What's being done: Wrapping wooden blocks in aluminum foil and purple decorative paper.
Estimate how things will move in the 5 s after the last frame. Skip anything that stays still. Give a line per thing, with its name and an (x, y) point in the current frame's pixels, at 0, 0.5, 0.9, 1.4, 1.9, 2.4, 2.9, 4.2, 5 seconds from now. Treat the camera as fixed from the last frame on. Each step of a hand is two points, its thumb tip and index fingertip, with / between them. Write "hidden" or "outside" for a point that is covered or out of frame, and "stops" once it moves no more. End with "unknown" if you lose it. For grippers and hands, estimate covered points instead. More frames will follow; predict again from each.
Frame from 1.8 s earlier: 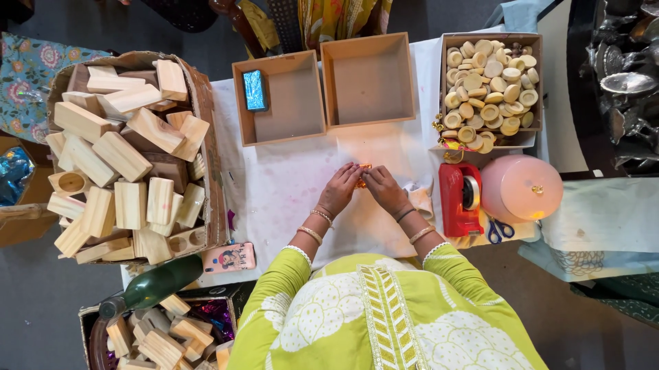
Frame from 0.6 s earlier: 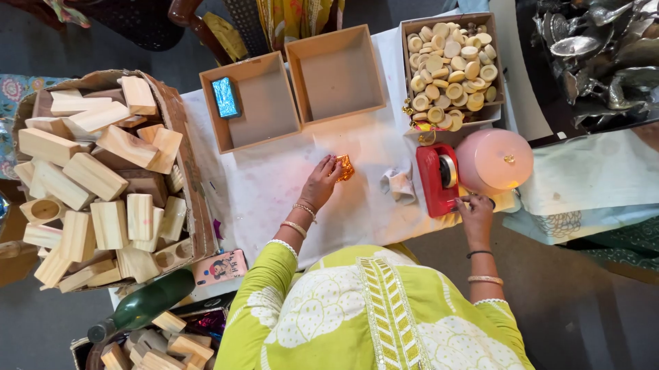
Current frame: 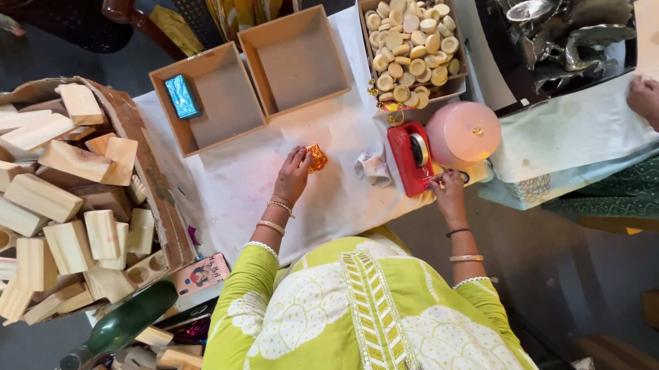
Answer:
left hand: (304, 166)/(309, 152) (305, 166)/(310, 152) (305, 167)/(310, 153) (306, 170)/(310, 156) (303, 169)/(308, 155) (304, 169)/(307, 156) (304, 169)/(306, 158) (313, 155)/(312, 137) (300, 172)/(293, 159)
right hand: (430, 183)/(434, 180) (436, 188)/(442, 183) (434, 191)/(442, 188) (432, 198)/(438, 199) (346, 169)/(354, 164) (311, 155)/(316, 147) (308, 157)/(314, 147) (350, 187)/(351, 183) (326, 164)/(325, 145)

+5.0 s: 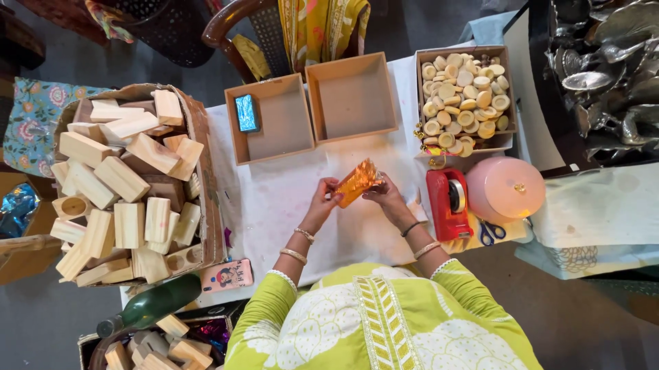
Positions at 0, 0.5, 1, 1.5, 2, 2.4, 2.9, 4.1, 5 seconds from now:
left hand: (342, 195)/(337, 181) (359, 191)/(358, 175) (361, 186)/(359, 177) (363, 186)/(360, 179) (364, 185)/(360, 178) (358, 182)/(356, 175) (350, 188)/(348, 186) (356, 200)/(363, 186) (356, 193)/(363, 180)
right hand: (367, 191)/(370, 174) (364, 189)/(365, 175) (366, 184)/(367, 178) (367, 188)/(379, 173) (365, 187)/(372, 175) (363, 188)/(364, 175) (360, 189)/(359, 177) (367, 180)/(362, 168) (368, 178)/(366, 171)

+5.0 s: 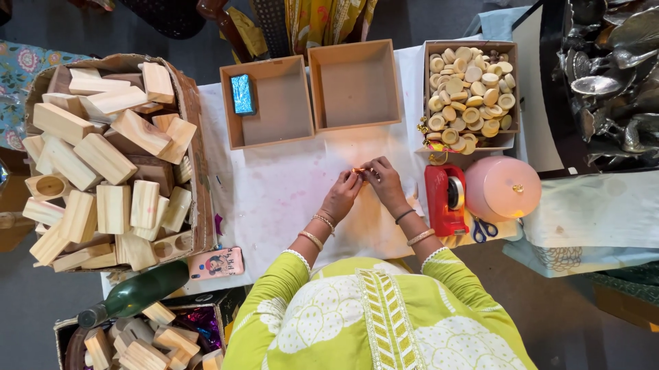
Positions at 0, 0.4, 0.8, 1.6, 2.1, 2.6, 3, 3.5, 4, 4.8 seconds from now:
left hand: (352, 188)/(360, 176) (353, 188)/(362, 175) (354, 187)/(362, 174) (352, 188)/(361, 176) (353, 188)/(361, 177) (356, 189)/(363, 178) (357, 173)/(358, 168) stops
right hand: (366, 174)/(363, 167) (377, 171)/(377, 163) (371, 172)/(373, 164) (366, 175)/(364, 171) (360, 183)/(362, 169) (364, 177)/(366, 170) stops

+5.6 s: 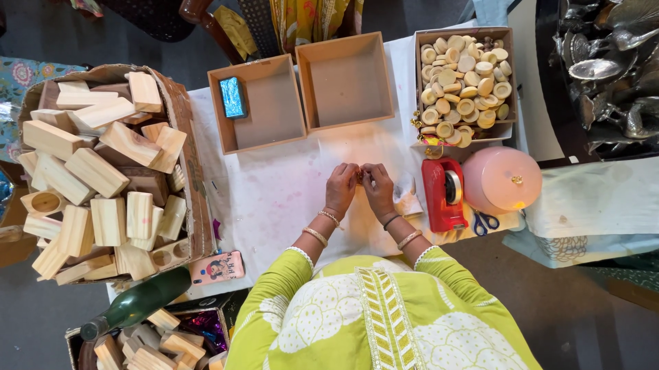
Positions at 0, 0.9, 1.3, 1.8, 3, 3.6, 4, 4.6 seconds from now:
orange foil-wrapped block: (359, 175) (359, 176) (357, 176) (362, 177) (371, 184) stops
left hand: (355, 174)/(357, 169) (355, 180)/(356, 176) (351, 190)/(357, 178) (347, 189)/(359, 176) (355, 200)/(369, 183) stops
right hand: (365, 173)/(364, 167) (362, 180)/(363, 176) (358, 186)/(359, 180) (362, 185)/(362, 180) (475, 219)/(479, 216) (480, 217)/(482, 216) (481, 225)/(492, 222) (477, 228)/(481, 228)

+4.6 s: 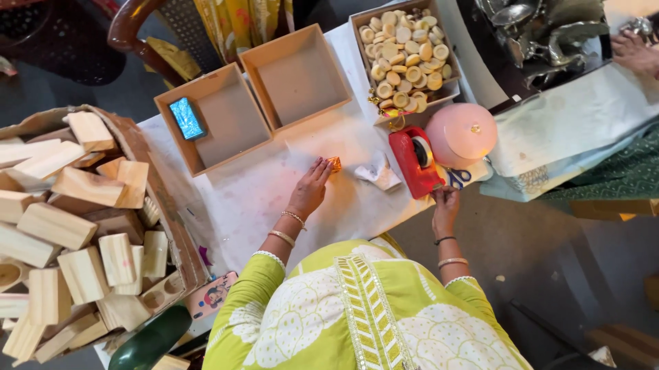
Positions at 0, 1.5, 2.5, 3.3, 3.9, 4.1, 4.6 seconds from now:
orange foil-wrapped block: (334, 164) (321, 168) (316, 172) (221, 175) (120, 89) (123, 88) (126, 96)
left hand: (320, 184)/(329, 164) (321, 185)/(330, 167) (319, 181)/(321, 161) (273, 179)/(264, 163) (176, 132)/(168, 115) (176, 138)/(168, 117) (190, 130)/(164, 120)
right hand: (438, 188)/(442, 187) (334, 165)/(338, 163) (342, 161)/(342, 158) (338, 191)/(338, 184) stops

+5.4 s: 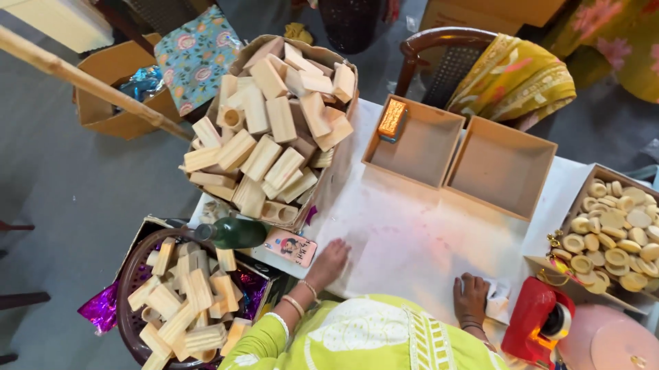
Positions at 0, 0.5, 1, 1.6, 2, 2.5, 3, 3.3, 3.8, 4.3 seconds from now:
small white cloth: (496, 298) (496, 298) (496, 298) (496, 298) (499, 300) (444, 242) (443, 249) (435, 242) (433, 255) (440, 253)
pale wooden block: (284, 168) (284, 168) (279, 180) (262, 187) (299, 203) (423, 241) (427, 251) (427, 247) (424, 243) (427, 251)
left hand: (345, 258)/(348, 247) (280, 194)/(276, 172) (274, 199)/(268, 183) (254, 193)/(250, 194) (304, 218)/(299, 209) (411, 250)/(406, 240) (410, 251)/(409, 245) (429, 257)/(429, 243) (413, 258)/(415, 234) (416, 270)/(414, 245)
right hand: (456, 280)/(462, 276) (451, 285)/(457, 279) (454, 286)/(461, 281) (454, 285)/(461, 279) (471, 286)/(484, 274) (465, 247)/(472, 235) (456, 246)/(444, 245) (447, 246)/(447, 244) (441, 255)/(441, 254) (459, 254)/(454, 242)

